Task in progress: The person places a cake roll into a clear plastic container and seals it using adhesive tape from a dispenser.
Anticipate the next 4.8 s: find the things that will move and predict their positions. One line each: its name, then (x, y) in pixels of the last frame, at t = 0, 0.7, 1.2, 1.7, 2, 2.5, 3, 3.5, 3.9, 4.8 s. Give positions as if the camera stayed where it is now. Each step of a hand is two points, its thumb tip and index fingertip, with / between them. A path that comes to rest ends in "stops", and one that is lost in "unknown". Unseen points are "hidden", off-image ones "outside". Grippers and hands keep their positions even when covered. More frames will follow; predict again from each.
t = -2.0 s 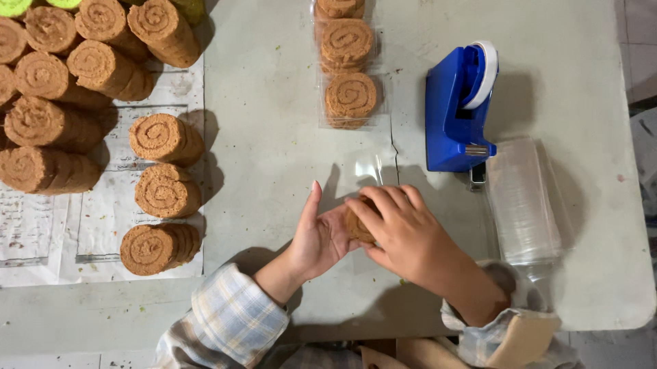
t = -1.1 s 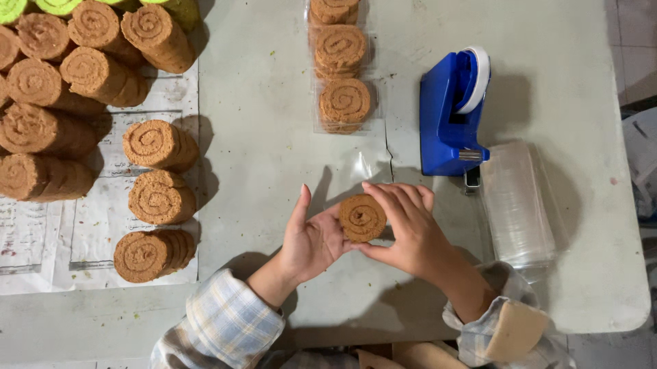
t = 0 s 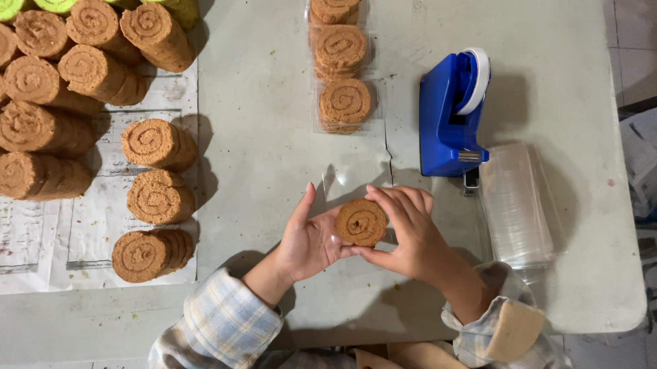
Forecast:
brown cake roll slice: (360, 222) (361, 220) (340, 198) (360, 223) (361, 223) (359, 222) (361, 223) (357, 215) (356, 211) (368, 223)
clear plastic wrapper: (358, 213) (360, 214) (345, 203) (361, 214) (360, 214) (359, 214) (359, 216) (354, 211) (356, 208) (370, 222)
left hand: (306, 184)/(370, 200) (306, 185)/(367, 198) (280, 174)/(347, 178) (319, 193)/(371, 201) (312, 189)/(370, 203) (307, 185)/(368, 198) (340, 230)/(369, 194) (357, 222)/(365, 188) (356, 221)/(359, 184) (348, 219)/(363, 194)
right hand: (357, 247)/(369, 188) (352, 246)/(372, 187) (367, 256)/(367, 240) (363, 249)/(367, 204) (355, 251)/(362, 198) (355, 266)/(366, 195) (371, 237)/(376, 233) (370, 225)/(395, 179) (369, 218)/(372, 198) (380, 217)/(378, 197)

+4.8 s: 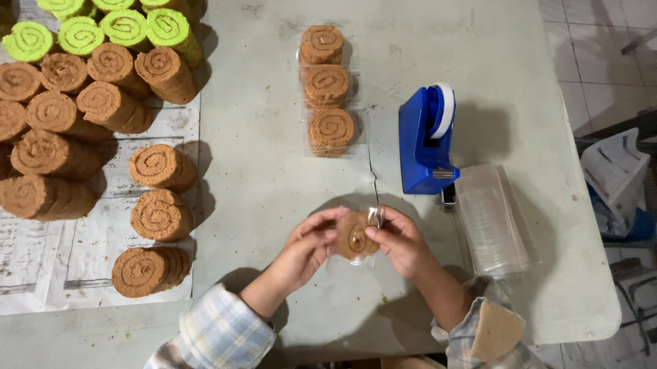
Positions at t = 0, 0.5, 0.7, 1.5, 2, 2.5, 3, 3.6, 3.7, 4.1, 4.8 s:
brown cake roll slice: (355, 236) (351, 236) (349, 234) (349, 235) (351, 239) (349, 237) (347, 233) stops
clear plastic wrapper: (357, 235) (352, 237) (350, 234) (349, 234) (351, 239) (350, 236) (348, 231) stops
piece of clear adhesive tape: hidden hidden hidden hidden hidden hidden hidden (442, 164) (442, 165) (451, 174) (450, 182)
left hand: (336, 230)/(349, 208) (354, 241)/(354, 223) (350, 239)/(349, 221) (351, 235)/(350, 221) (358, 241)/(355, 224) (351, 240)/(349, 226) (347, 236)/(344, 223) (351, 231)/(346, 216) stops
right hand: (366, 230)/(365, 213) (356, 236)/(357, 215) (362, 230)/(360, 212) (363, 235)/(361, 221) (367, 236)/(363, 222) (373, 229)/(369, 214) (437, 196)/(442, 195) (445, 165)/(448, 164) (447, 164)/(448, 164) (454, 177)/(456, 177) (446, 184)/(448, 184)

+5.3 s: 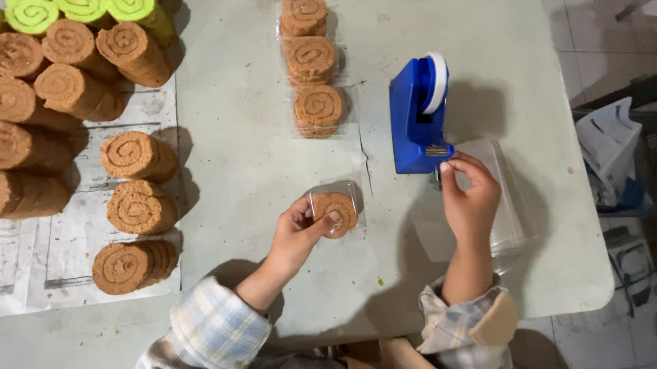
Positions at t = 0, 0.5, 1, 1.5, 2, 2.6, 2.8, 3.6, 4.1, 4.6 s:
brown cake roll slice: (335, 213) (336, 218) (337, 219) (331, 214) (330, 214) (330, 213) (330, 212) (344, 226) (341, 207) (337, 193)
clear plastic wrapper: (336, 211) (337, 215) (337, 216) (331, 210) (331, 209) (331, 209) (332, 207) (344, 226) (342, 203) (339, 192)
piece of clear adhesive tape: (442, 163) (353, 203) (351, 205) (347, 217) (342, 215) (338, 214) (337, 213) hidden hidden hidden
left hand: (340, 214)/(334, 200) (341, 219)/(336, 202) (343, 220)/(339, 205) (337, 214)/(332, 201) (338, 211)/(332, 200) (339, 212)/(332, 199) (338, 212)/(331, 197) (351, 235)/(347, 211) (332, 211)/(312, 179) (325, 207)/(310, 176)
right hand: (444, 165)/(447, 164) (355, 210)/(388, 158) (351, 212)/(388, 158) (354, 225)/(351, 225) (347, 219)/(344, 215) (342, 218)/(344, 211) (342, 215)/(344, 210) (350, 222)/(369, 173) (360, 208)/(371, 175) (357, 204)/(370, 178)

